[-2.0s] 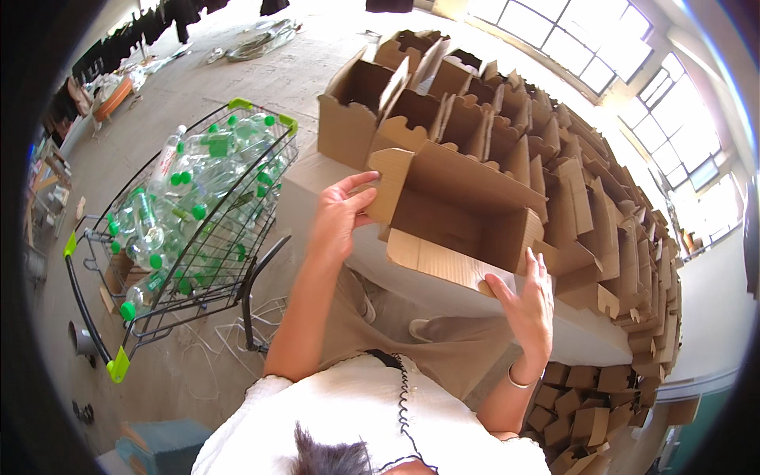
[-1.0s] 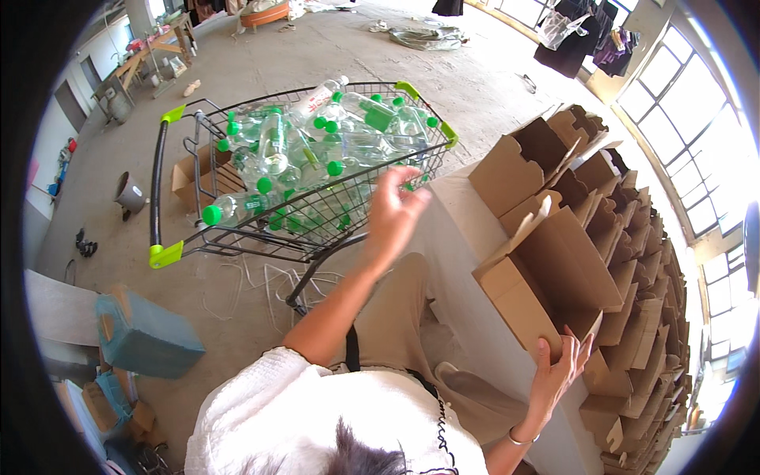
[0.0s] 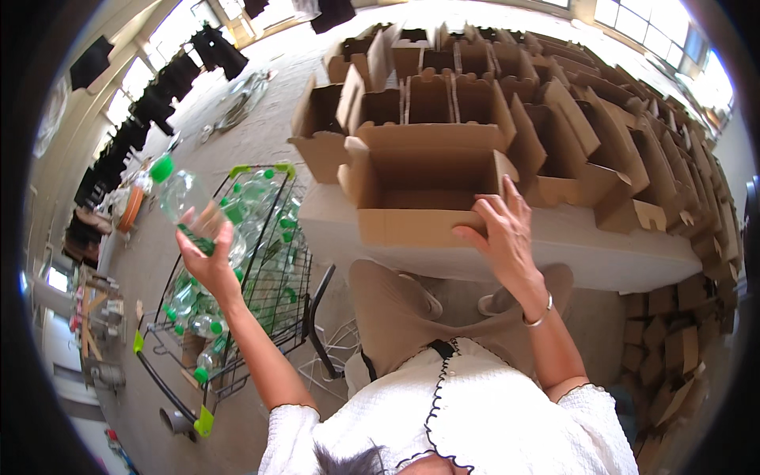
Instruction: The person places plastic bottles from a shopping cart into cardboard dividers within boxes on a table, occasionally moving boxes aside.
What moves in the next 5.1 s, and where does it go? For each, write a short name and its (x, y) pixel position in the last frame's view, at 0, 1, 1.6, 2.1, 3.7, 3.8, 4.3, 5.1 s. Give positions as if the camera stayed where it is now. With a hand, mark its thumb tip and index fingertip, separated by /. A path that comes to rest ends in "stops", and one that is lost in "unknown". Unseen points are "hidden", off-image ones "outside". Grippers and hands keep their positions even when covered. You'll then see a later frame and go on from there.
open cardboard box: (427, 186) (421, 176) (436, 184) (441, 179) (429, 33) (433, 38) (413, 38) (410, 62)
clear bottle with green cap: (197, 214) (428, 195) (428, 195) (423, 195) hidden hidden hidden hidden
open cardboard box: (380, 109) (380, 109) (380, 109) (380, 109) (384, 169) stops
left hand: (225, 222)/(192, 206) (411, 170)/(417, 140) (401, 241)/(344, 192) (431, 294)/(429, 282) (398, 220)/(403, 220) (402, 219)/(407, 220) (404, 217)/(409, 219) (399, 221)/(403, 223)
right hand: (459, 228)/(478, 211) (453, 227)/(472, 206) (469, 237)/(485, 220) (470, 228)/(483, 215) outside (413, 0)/(420, 2) (371, 16)/(382, 9) (375, 35)/(383, 34)

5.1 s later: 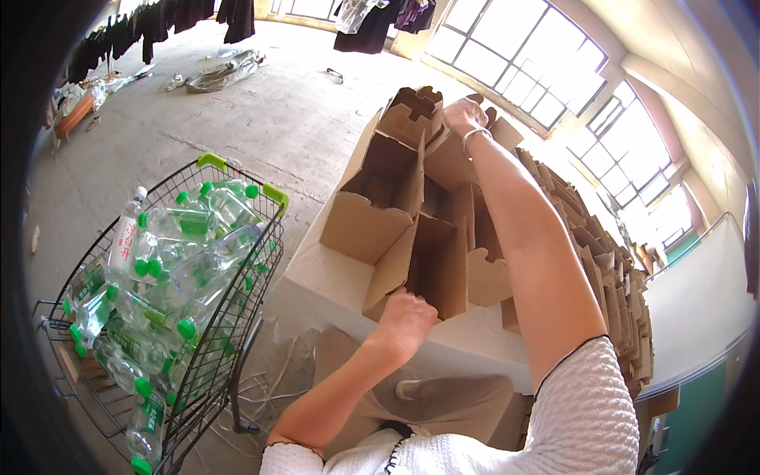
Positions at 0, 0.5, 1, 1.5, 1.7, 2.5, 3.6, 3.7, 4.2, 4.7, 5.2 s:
open cardboard box: (457, 152) (468, 140) (453, 156) (452, 173) stops
open cardboard box: (422, 268) (422, 269) (420, 270) (404, 311) (430, 358) (416, 361) (525, 345) (507, 339) (493, 326) (476, 331) (479, 333)
left hand: (413, 324)/(415, 326) (413, 325)/(415, 327) (410, 317)/(412, 320) (397, 375)/(400, 365) (405, 409)/(411, 396) (400, 415)/(409, 404) (397, 281)/(352, 248) (365, 247)/(321, 231) (330, 204)/(303, 202) (344, 320)/(330, 300) (180, 315)/(170, 301)
right hand: (451, 111)/(455, 113) (443, 126)/(443, 129) (452, 120)/(449, 110) (511, 328)/(526, 302) (484, 292)/(497, 260) (468, 280)/(485, 256) (524, 376)/(532, 372) (510, 369)/(518, 365) (502, 361)/(518, 343) (503, 352)/(519, 323) (493, 353)/(500, 335)

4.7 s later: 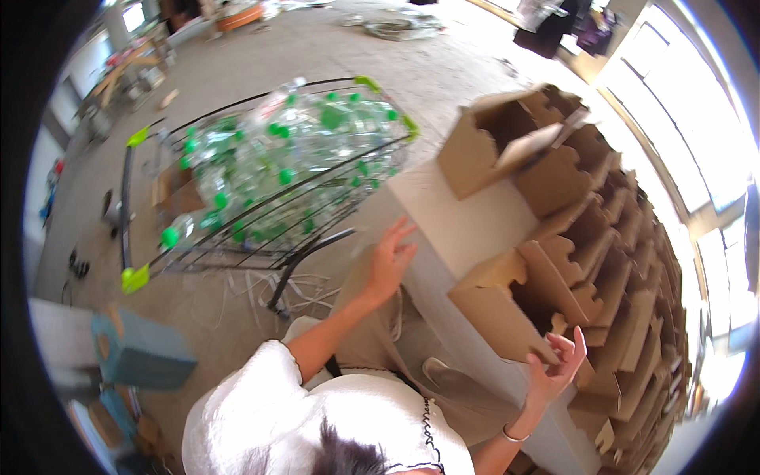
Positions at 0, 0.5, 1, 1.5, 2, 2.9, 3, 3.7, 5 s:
open cardboard box: (513, 306) (515, 312) (527, 320) (529, 317) (533, 322) (546, 329) (545, 324) (600, 333) (536, 293)
clear bottle with green cap: (194, 227) (194, 227) (194, 227) (185, 225) (239, 205) (330, 182) (377, 214) (570, 358) (525, 280)
left hand: (412, 243)/(411, 221) (283, 168)/(280, 156) (232, 209)/(214, 185) (201, 211)/(183, 193) (264, 200)/(252, 185) (193, 124)/(243, 80) (211, 139)/(278, 84) (567, 319)/(584, 301) (498, 296)/(511, 290)
right hand: (528, 353)/(558, 335) (519, 351)/(535, 334) (521, 362)/(552, 329) (526, 368)/(537, 337) (526, 370)/(539, 347) (532, 365)/(539, 356) (531, 362)/(539, 356) (520, 368)/(590, 344) (510, 290)/(523, 267)

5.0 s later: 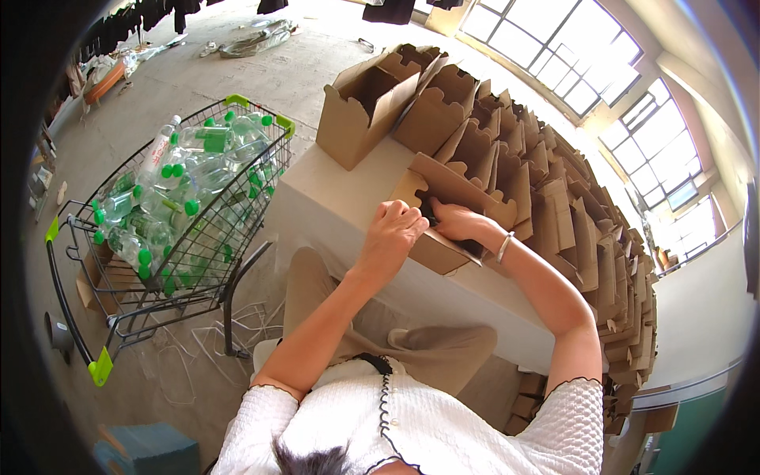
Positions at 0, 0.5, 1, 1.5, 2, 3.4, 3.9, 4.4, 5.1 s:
open cardboard box: (449, 214) (446, 216) (446, 219) (431, 216) (397, 196) (390, 149) (401, 144) stops
clear bottle with green cap: (437, 214) hidden hidden hidden (400, 197) (400, 151) hidden hidden hidden
open cardboard box: (468, 152) (468, 152) (468, 152) (468, 152) (468, 152) (468, 152) (468, 152) (461, 173) (453, 243)
left hand: (417, 231)/(426, 221) (415, 229)/(425, 221) (422, 226)/(424, 216) (429, 273)/(393, 230) (360, 236)/(353, 213) (348, 167)/(315, 123) (352, 166)/(313, 124) (348, 206)/(331, 180) (423, 268)/(444, 247)
right hand: (428, 229)/(432, 206) (452, 238)/(448, 234) (482, 201)/(486, 199) (469, 251)/(461, 241) (391, 254)/(413, 224) (384, 194)/(412, 171) (417, 209)/(441, 180) (453, 195)/(462, 191) (500, 280)/(495, 274)

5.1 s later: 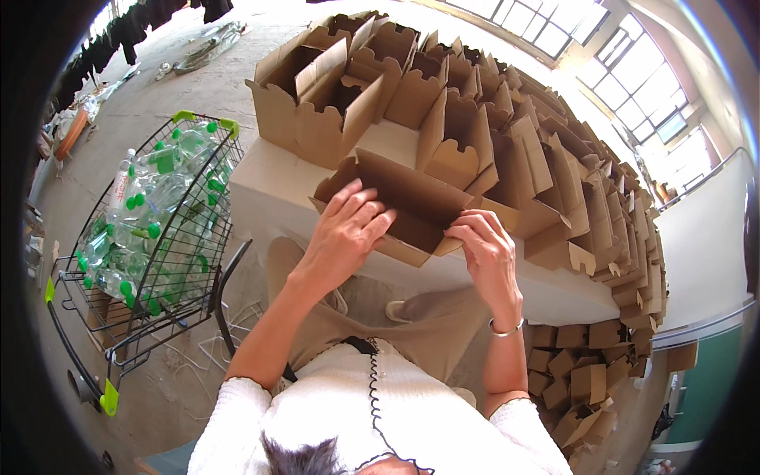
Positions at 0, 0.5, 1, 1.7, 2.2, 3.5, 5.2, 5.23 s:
open cardboard box: (398, 208) (423, 199) (422, 191) (393, 189) (393, 185) (401, 186) (408, 187) (410, 185)
clear bottle with green cap: hidden hidden hidden hidden hidden (157, 154) (396, 196) (396, 196)
left hand: (375, 240)/(390, 214) (401, 230)/(419, 216) (405, 231)/(425, 216) (363, 187)/(348, 174) (191, 171)/(190, 166) (141, 149)/(164, 135) (372, 176)/(386, 148) (370, 172)/(382, 143)
right hand: (465, 239)/(456, 233) (488, 236)/(478, 215) (425, 228)/(444, 204) (427, 223)/(435, 222) (434, 225)/(442, 227) (420, 225)/(431, 224) (412, 221)/(416, 218) (414, 220)/(418, 217)

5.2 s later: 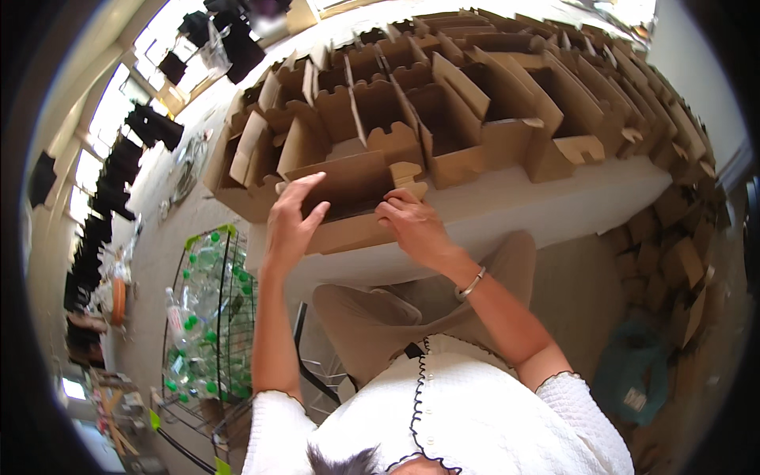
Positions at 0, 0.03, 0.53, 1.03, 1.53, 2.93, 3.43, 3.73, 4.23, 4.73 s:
open cardboard box: (347, 202) (348, 200) (350, 200) (367, 208) (366, 211) (323, 163) (340, 159) (335, 162) (336, 160) hidden
open cardboard box: (335, 104) (335, 104) (335, 104) (335, 104) (335, 104) (335, 104) (335, 104) (333, 84) (320, 57) (303, 127)
left hand: (318, 212)/(315, 183) (309, 212)/(303, 184) (396, 270)/(383, 257) (402, 267)/(369, 253) (410, 276)/(353, 257) (349, 216)/(323, 204) (352, 216)/(324, 203) (348, 218)/(323, 206) (342, 215)/(327, 209) (340, 225)/(325, 215)
right hand: (380, 223)/(381, 219) (381, 222)/(382, 217) (384, 224)/(386, 211) (383, 256)/(384, 237) (411, 254)/(372, 222) (331, 200)/(316, 176) (344, 90)/(337, 87) (351, 102)/(349, 101) (332, 35)/(330, 34) (425, 130)/(391, 127)

